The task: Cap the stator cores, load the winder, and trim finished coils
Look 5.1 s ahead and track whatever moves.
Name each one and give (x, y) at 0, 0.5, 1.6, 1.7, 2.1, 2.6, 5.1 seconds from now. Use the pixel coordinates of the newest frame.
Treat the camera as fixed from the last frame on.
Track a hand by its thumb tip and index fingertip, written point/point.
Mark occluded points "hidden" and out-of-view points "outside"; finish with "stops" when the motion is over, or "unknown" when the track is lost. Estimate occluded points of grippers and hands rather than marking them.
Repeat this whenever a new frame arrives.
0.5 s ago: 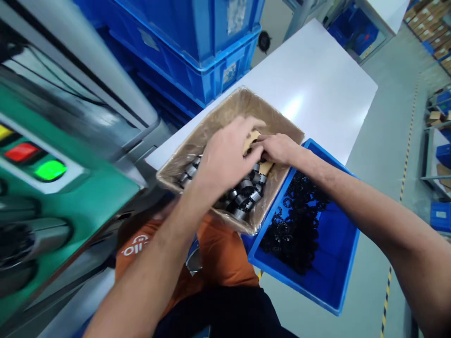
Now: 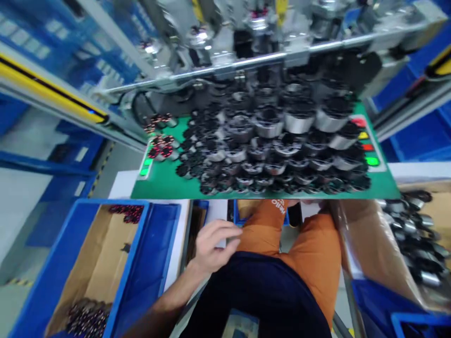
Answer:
bunch of black-capped silver stator cores: (371, 242) (203, 248) (256, 279) (318, 275) (412, 268) outside (142, 132)
left hand: (239, 237)/(244, 235) (139, 162)/(160, 165) (129, 163)/(154, 167) (132, 147)/(161, 144) unknown

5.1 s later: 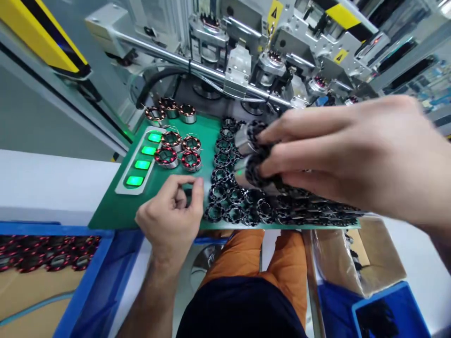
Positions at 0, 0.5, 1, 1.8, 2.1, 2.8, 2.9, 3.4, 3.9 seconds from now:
bunch of black-capped silver stator cores: (258, 158) (237, 144) (235, 146) (244, 149) stops
right hand: (279, 167)/(280, 168) (235, 150)/(237, 149) (233, 155)/(234, 151) unknown

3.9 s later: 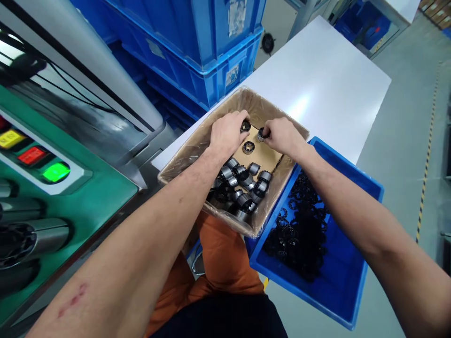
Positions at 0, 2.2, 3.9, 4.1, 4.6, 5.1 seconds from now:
black-capped silver stator core: hidden hidden (248, 175) (249, 177) (268, 206) hidden

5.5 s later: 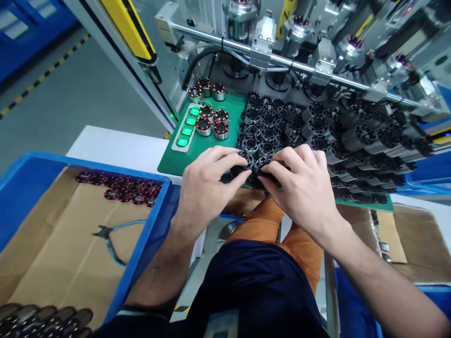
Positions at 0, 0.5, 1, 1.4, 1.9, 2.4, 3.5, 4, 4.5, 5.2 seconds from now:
bunch of black-capped silver stator cores: hidden hidden hidden (387, 246) (387, 242) (385, 243) (381, 247) (357, 210) (285, 102) (267, 113)
left hand: (245, 168)/(247, 166) (246, 169)/(245, 151) (316, 234)/(327, 232) (387, 241)/(385, 243) (379, 239)/(377, 238) (376, 252)/(364, 241) unknown
right hand: (264, 171)/(266, 173) (270, 169)/(266, 173) (367, 250)/(363, 243) (373, 243)/(375, 239) (380, 256)/(380, 250) (393, 252)/(388, 246) (374, 240)/(379, 238) unknown

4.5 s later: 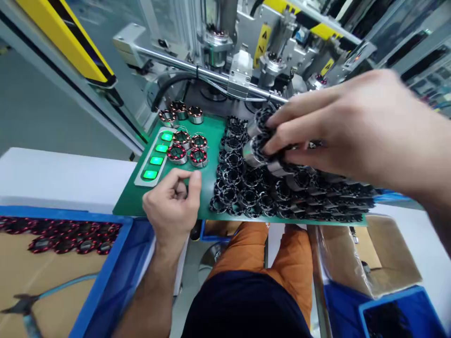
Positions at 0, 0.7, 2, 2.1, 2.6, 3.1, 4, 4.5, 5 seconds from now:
bunch of black-capped silver stator cores: (268, 141) (250, 144) hidden hidden hidden hidden hidden hidden hidden
bunch of black-capped silver stator cores: hidden hidden (370, 262) (363, 259) (349, 237) (354, 244) (355, 242) (337, 231) (275, 193)
left hand: (196, 174)/(195, 184) (199, 175)/(197, 182) (381, 265)/(375, 267) (372, 256)/(368, 253) (346, 231)/(345, 225) (356, 230)/(344, 221) (360, 277)/(371, 284) (169, 218)/(171, 196) (194, 174)/(193, 188)
right hand: (277, 160)/(266, 158) (245, 158)/(247, 154) (362, 257)/(363, 253) (355, 257)/(357, 253) (345, 243)/(349, 233) (356, 245)/(356, 234) (360, 248)/(348, 241) unknown

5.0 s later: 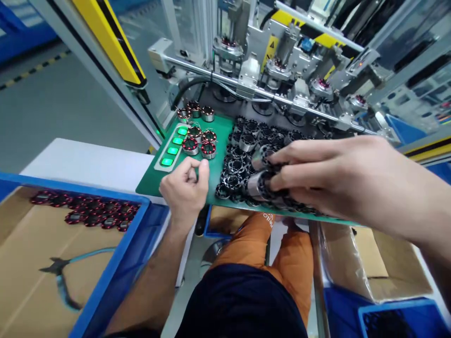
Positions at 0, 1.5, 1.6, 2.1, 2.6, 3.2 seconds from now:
bunch of black-capped silver stator cores: hidden hidden hidden (367, 267) (364, 253) (361, 252)
left hand: (203, 162)/(201, 175) (362, 257)/(359, 258) (365, 257)/(364, 259) (352, 249)/(346, 248) (353, 260)/(347, 252) (374, 269)/(370, 263)
right hand: (290, 186)/(280, 198) (365, 272)/(360, 257) (354, 273)/(351, 260) (363, 272)/(361, 266) (354, 272)/(358, 272) (369, 260)/(355, 252)

